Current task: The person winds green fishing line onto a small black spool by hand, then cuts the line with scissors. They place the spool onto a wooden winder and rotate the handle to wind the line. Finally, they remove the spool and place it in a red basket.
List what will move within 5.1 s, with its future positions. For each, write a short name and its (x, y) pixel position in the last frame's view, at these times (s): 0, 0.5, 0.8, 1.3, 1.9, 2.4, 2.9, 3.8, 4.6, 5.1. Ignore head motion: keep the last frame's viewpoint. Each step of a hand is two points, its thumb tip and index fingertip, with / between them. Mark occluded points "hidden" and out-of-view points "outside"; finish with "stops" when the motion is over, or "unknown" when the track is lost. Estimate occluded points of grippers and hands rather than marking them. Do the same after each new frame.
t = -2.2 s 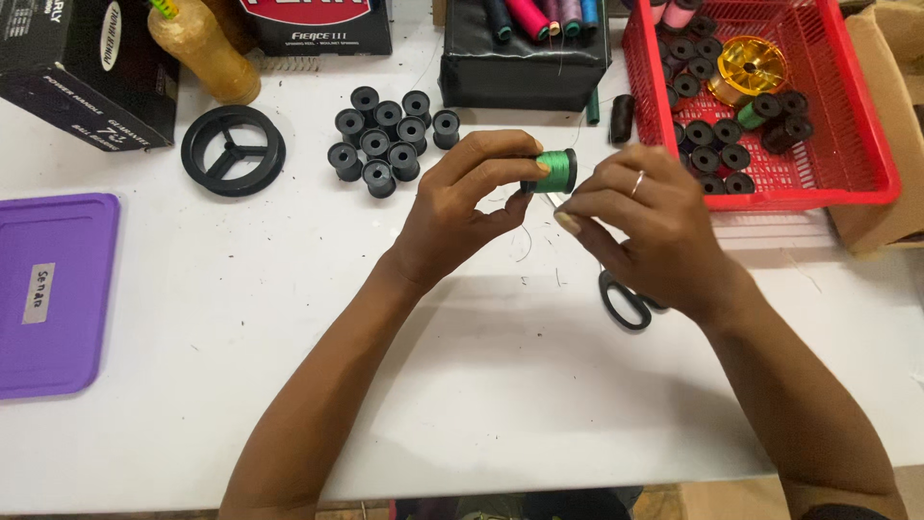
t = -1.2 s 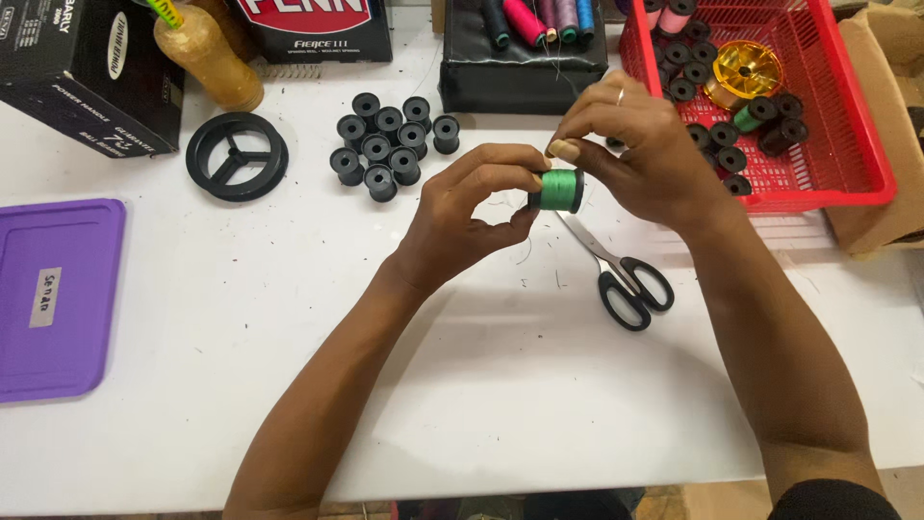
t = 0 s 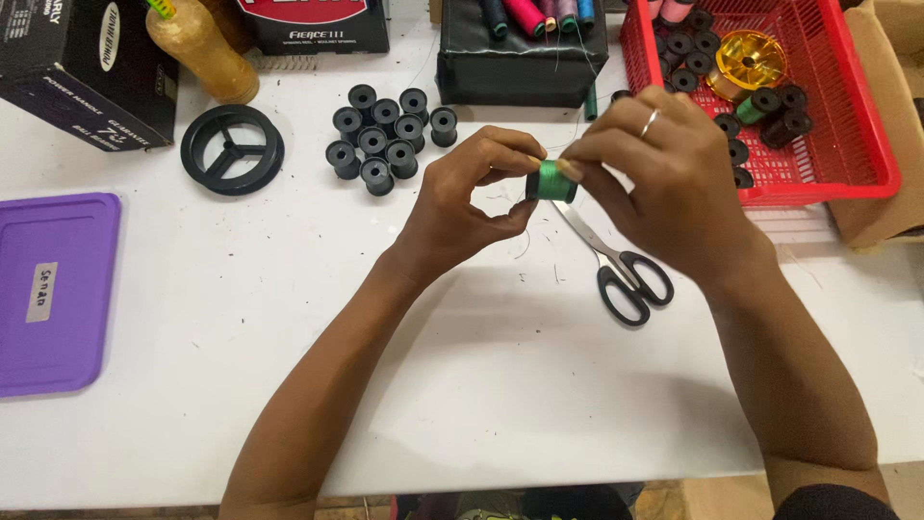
small black spool with green line: (550, 181) (537, 156) (541, 168) (534, 151) (556, 174) (550, 155) (547, 170) (538, 164) (553, 169) (560, 173)
left hand: (536, 195)/(533, 168) (524, 181)/(514, 145) (532, 188)/(527, 162) (527, 173)/(514, 141) (542, 199)/(538, 151) (536, 169)/(522, 143) (529, 167)/(530, 156) (520, 154)/(523, 159) (541, 174)/(536, 150) (540, 185)/(555, 156)
right hand: (561, 150)/(579, 158) (537, 200)/(550, 199) (547, 158)/(571, 167) (535, 182)/(539, 186) (569, 119)/(571, 130) (556, 198)/(557, 198) (560, 115)/(558, 118) (555, 151)/(548, 150) (559, 145)/(549, 145) (576, 170)/(589, 167)

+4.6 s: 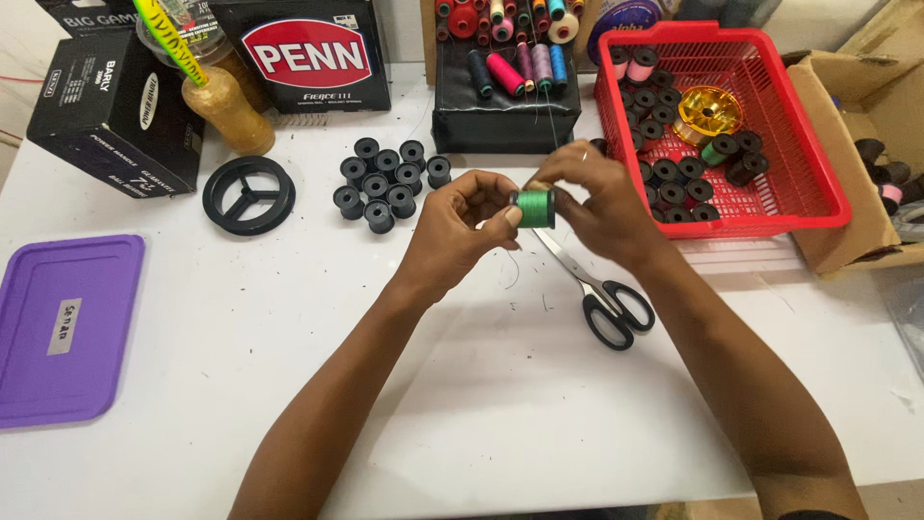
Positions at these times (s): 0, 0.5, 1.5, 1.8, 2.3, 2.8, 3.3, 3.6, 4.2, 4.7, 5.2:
small black spool with green line: (533, 208) (537, 211) (526, 220) (523, 219) (530, 232) (515, 201) (527, 224) (518, 209) (526, 219) (540, 226) (538, 220)
left hand: (522, 212)/(518, 193) (522, 222)/(531, 197) (529, 244)/(519, 186) (525, 236)/(522, 196) (531, 248)/(531, 210) (517, 220)/(508, 179) (527, 240)/(526, 207) (524, 225)/(514, 186) (529, 233)/(524, 198) (535, 241)/(534, 214) (531, 230)/(530, 217)
right hand: (538, 188)/(529, 188) (550, 208)/(560, 206) (533, 206)/(536, 206) (548, 205)/(551, 205) (538, 202)/(546, 205) (520, 231)/(514, 236) (530, 186)/(546, 191) (527, 226)/(522, 229) (532, 217)/(524, 220) (540, 182)/(550, 189) (550, 220)/(560, 218)

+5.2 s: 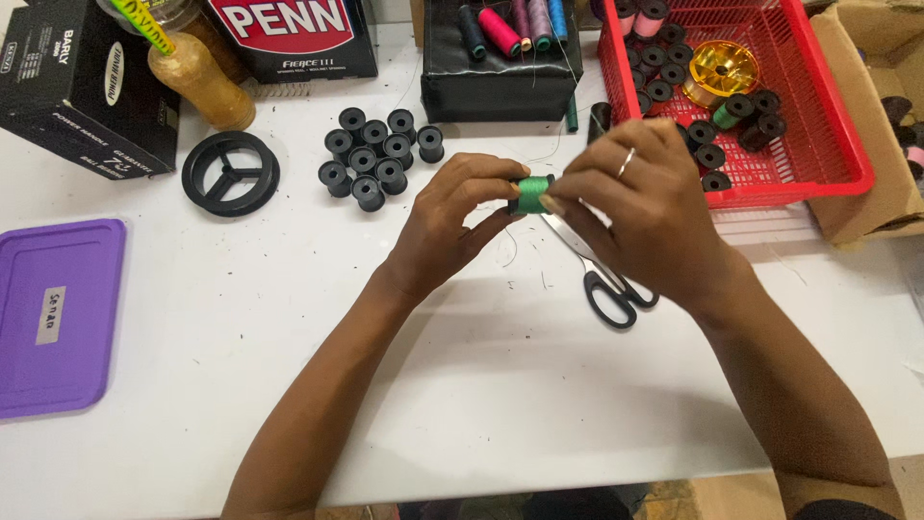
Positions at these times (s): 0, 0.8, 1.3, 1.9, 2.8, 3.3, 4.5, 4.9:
small black spool with green line: (531, 195) (543, 213) (531, 215) (549, 199) (509, 196) (492, 202) (442, 229) (432, 223)
black-handled scissors: (595, 263) (595, 263) (595, 263) (595, 263) (595, 263) (595, 263) (585, 285) (551, 304)
left hand: (525, 206)/(523, 192) (521, 229)/(520, 230) (512, 209)/(522, 228) (529, 228)/(515, 167) (507, 201)/(508, 170) (498, 209)/(497, 174) (453, 243)/(441, 203) (447, 236)/(435, 196)
right hand: (545, 194)/(555, 193) (543, 168)/(560, 175) (540, 170)/(536, 182) (572, 152)/(556, 169) (551, 164)/(545, 176) (603, 157)/(596, 136) (606, 319)/(613, 314) (582, 344)/(576, 349)

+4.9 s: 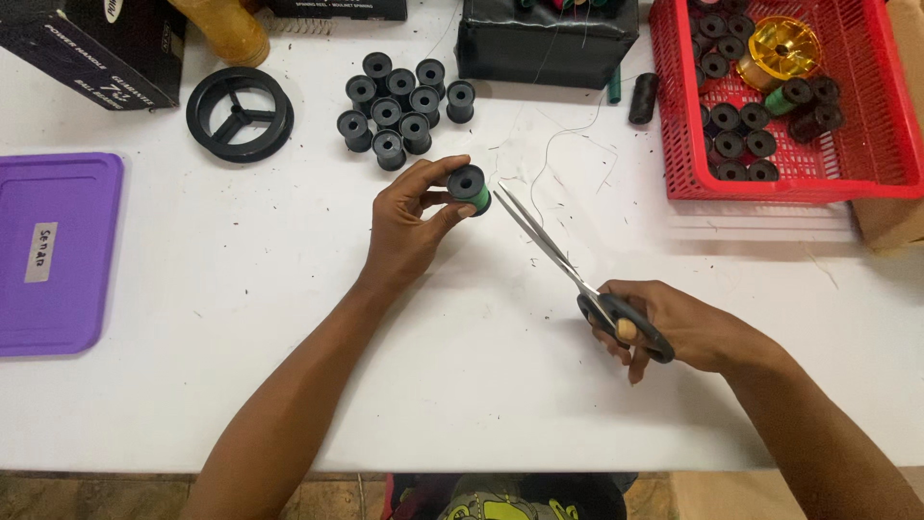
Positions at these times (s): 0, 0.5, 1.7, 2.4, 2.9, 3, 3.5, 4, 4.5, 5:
small black spool with green line: (468, 189) (472, 192) (493, 216) (582, 220) (847, 87) (829, 92) (784, 120) stops
left hand: (475, 206)/(465, 161) (480, 207)/(471, 161) (498, 231)/(493, 184) (587, 241)/(580, 156) (602, 234)/(590, 171) (578, 220)/(571, 190) (555, 210)/(548, 185) (559, 210)/(563, 173) (527, 192)/(514, 169) (517, 158)/(497, 143)
right hand: (610, 332)/(595, 335) (583, 319)/(589, 326) (621, 315)/(636, 296) (624, 266)/(636, 204) (837, 107)/(873, 68) (822, 113)/(854, 70) (800, 125)/(785, 104) (535, 225)/(524, 189) (425, 244)/(428, 236) (425, 254)/(430, 245)

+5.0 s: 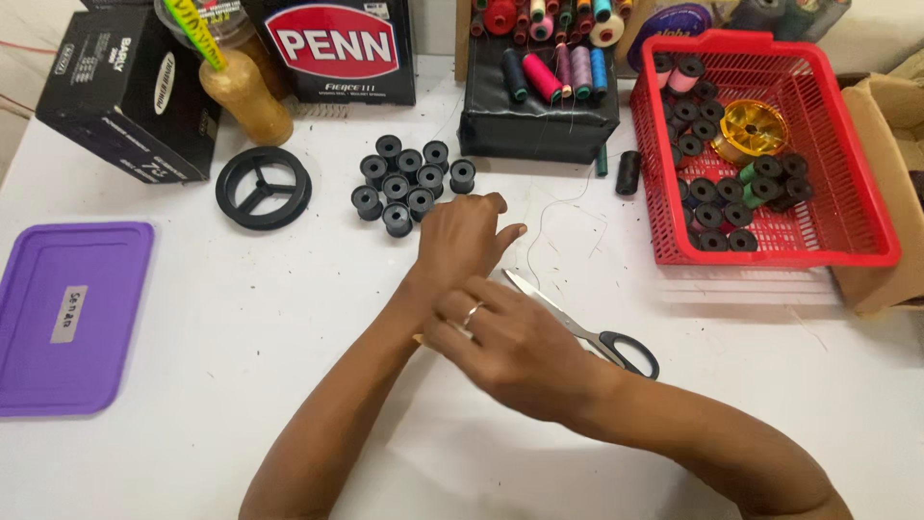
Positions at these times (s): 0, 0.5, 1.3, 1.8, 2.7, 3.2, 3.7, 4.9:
left hand: (514, 229)/(495, 214) outside outside outside outside stops
right hand: (429, 324)/(434, 316) outside outside outside outside outside outside outside

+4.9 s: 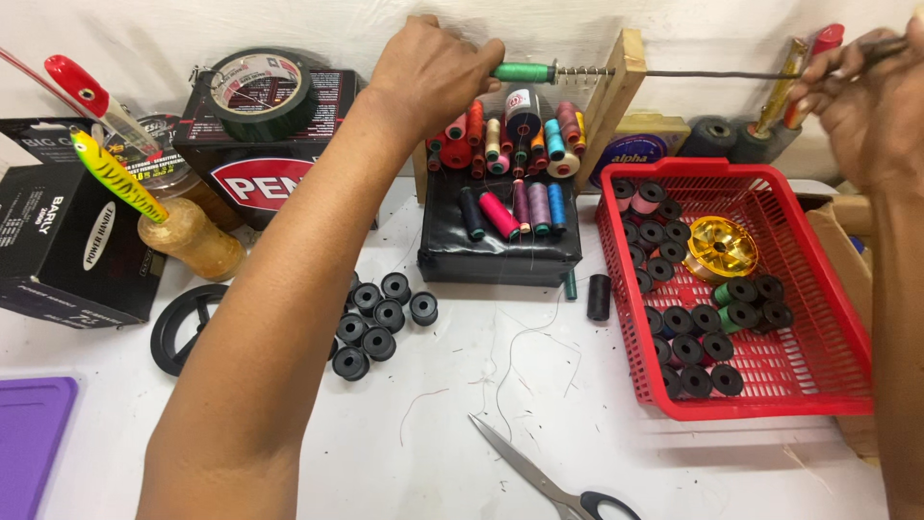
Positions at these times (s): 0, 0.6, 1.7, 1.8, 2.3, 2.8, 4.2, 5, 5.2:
metal winder rod with bent handle: (693, 74) (700, 80) (703, 88) (703, 86) (692, 90) (678, 94) stops
long green thread spool: (521, 71) (523, 66) (509, 56) (507, 54) (475, 129) (505, 203) (534, 340) (486, 274) (514, 324)
right hand: (912, 20)/(847, 73) (903, 84)/(891, 97) (839, 134)/(830, 107) (845, 135)/(830, 110) (832, 140)/(831, 117) (801, 161)/(807, 132) (548, 326)/(555, 333) (526, 366)/(527, 372) (552, 315)/(520, 312)

